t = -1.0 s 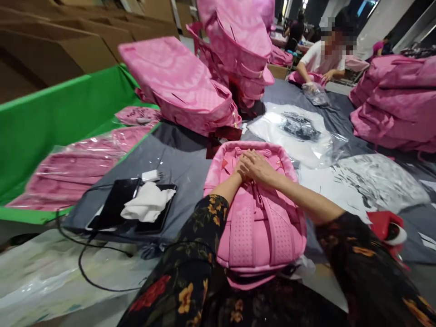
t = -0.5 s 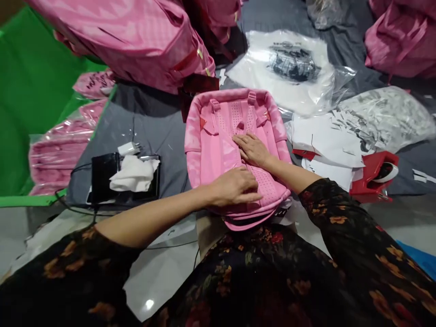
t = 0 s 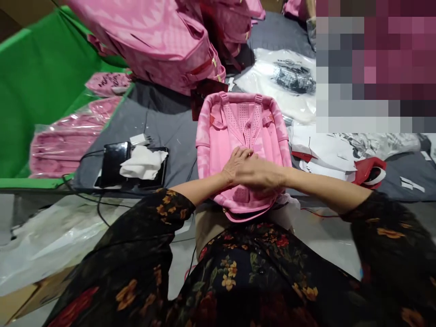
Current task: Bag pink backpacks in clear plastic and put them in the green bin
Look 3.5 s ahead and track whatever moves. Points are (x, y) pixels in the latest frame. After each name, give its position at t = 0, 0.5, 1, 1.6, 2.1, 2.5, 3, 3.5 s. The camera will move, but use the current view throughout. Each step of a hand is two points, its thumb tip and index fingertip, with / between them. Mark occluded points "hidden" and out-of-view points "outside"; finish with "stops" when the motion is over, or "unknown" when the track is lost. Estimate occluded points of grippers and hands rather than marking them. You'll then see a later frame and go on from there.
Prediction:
pink backpack: (243, 153) (241, 153) (245, 178) (245, 167) (247, 167) (248, 178) stops
clear plastic bag: (286, 82) (286, 82) (286, 82) (296, 86) (292, 87) (291, 81) (258, 117) (252, 129)
left hand: (254, 168)/(255, 160) (251, 159)/(245, 141) (251, 154)/(246, 136) (252, 147)/(253, 133) (252, 147)/(253, 132) (258, 135)/(257, 129) (243, 134)/(239, 144) (239, 147)/(231, 123)
right hand: (245, 183)/(236, 179) (239, 195)/(240, 192) (255, 136)/(252, 130) (275, 101)/(278, 101) (297, 76)/(295, 81) (260, 78)/(262, 93) (249, 123)/(251, 131) (250, 100)/(253, 107)

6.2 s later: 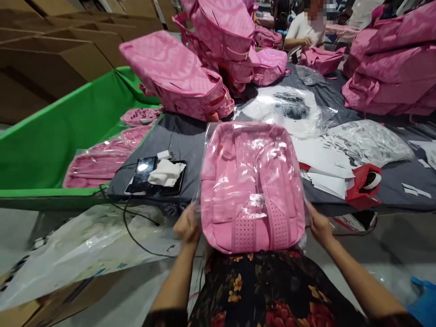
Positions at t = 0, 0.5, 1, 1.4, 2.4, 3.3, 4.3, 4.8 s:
pink backpack: (252, 189) (251, 187) (250, 158) (248, 144) stops
clear plastic bag: (251, 174) (251, 185) (250, 160) (245, 154) stops
red tag in white paper sleeve: hidden hidden (284, 213) (274, 198) (282, 203) (275, 196) (282, 195) (278, 191)
left hand: (191, 214)/(196, 208) (209, 229)/(211, 232) (217, 182)/(218, 183) (246, 198)/(246, 201) (276, 195)/(276, 196) (264, 193)/(263, 196) (279, 206)/(277, 206) (277, 207)/(273, 209)
right hand: (309, 216)/(303, 200) (299, 220)/(301, 228) (291, 184)/(287, 186) (287, 194)/(286, 193) (300, 201)/(295, 197) (277, 203)/(280, 195) (289, 204)/(292, 192) (281, 197)/(285, 190)

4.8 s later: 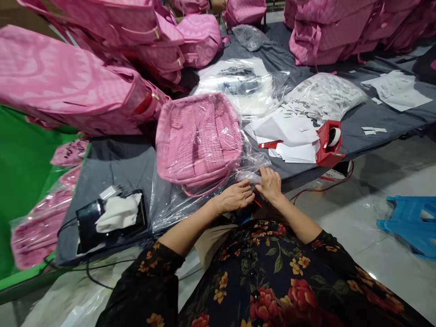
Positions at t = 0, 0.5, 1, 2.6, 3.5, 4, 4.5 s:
clear plastic bag: (198, 153) (198, 153) (198, 153) (206, 153) (214, 150) stops
red tag in white paper sleeve: (251, 179) (267, 188) (269, 200) hidden hidden hidden hidden
left hand: (253, 196)/(251, 198) (258, 188)/(261, 188) (266, 195)/(262, 197) unknown
right hand: (257, 182)/(258, 174) (276, 192)/(270, 189) (273, 208)/(269, 203) (266, 166)/(260, 160) (246, 201)/(250, 206) (229, 171)/(223, 159) (227, 172)/(224, 162)

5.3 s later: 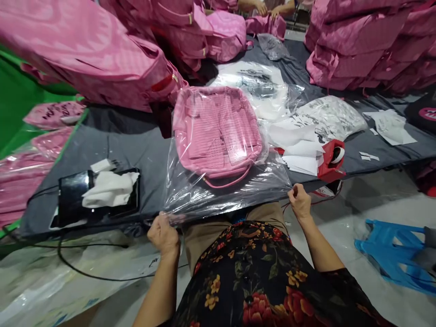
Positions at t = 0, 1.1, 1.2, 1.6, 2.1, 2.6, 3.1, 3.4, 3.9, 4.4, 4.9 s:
clear plastic bag: (219, 150) (220, 148) (218, 147) (217, 148) (217, 144) (220, 143) (222, 144) (220, 143) (214, 141) (216, 141) (219, 141)
left hand: (162, 214)/(171, 219) (173, 198)/(175, 208) (174, 200)/(175, 208) (163, 201)/(157, 198) (150, 193)/(160, 197) (217, 177)/(207, 164) (222, 171)/(221, 174) (225, 164)/(219, 173) (225, 168)/(217, 175) (224, 168)/(216, 175) (226, 165)/(220, 173)
right hand: (292, 191)/(291, 190) (279, 171)/(282, 178) (279, 170)/(282, 179) (286, 174)/(286, 169) (290, 159)/(286, 165) (287, 155)/(283, 157) (288, 154)/(283, 157) (283, 152)/(282, 159) unknown

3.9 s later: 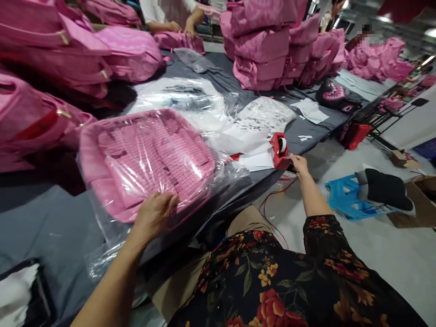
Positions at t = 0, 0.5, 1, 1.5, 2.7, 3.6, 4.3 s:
pink backpack: (149, 165) (150, 164) (155, 162) (155, 163) (152, 166) (152, 163) (162, 157)
clear plastic bag: (151, 174) (152, 174) (164, 170) (164, 170) (155, 173) (164, 167) (170, 161)
left hand: (178, 198)/(172, 209) (177, 198)/(171, 209) (177, 194)/(173, 206) (179, 193)/(176, 205) (143, 215)/(145, 218) (144, 211)/(149, 211) (142, 211)/(141, 206)

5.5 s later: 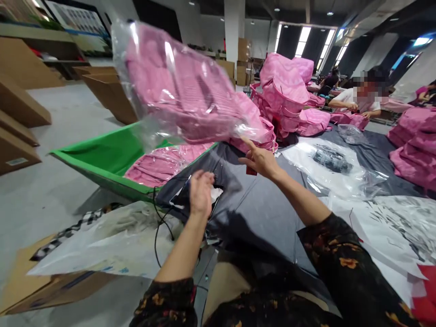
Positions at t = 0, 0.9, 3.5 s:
pink backpack: (183, 86) (170, 149) (170, 149)
clear plastic bag: (181, 89) (170, 149) (170, 149)
pink backpack: (253, 118) (243, 117) (301, 238)
left hand: (217, 179)/(217, 177) (248, 217)/(249, 214) (279, 174)/(277, 168)
right hand: (243, 160)/(244, 147) (267, 127)/(272, 126) (295, 255)/(286, 263)

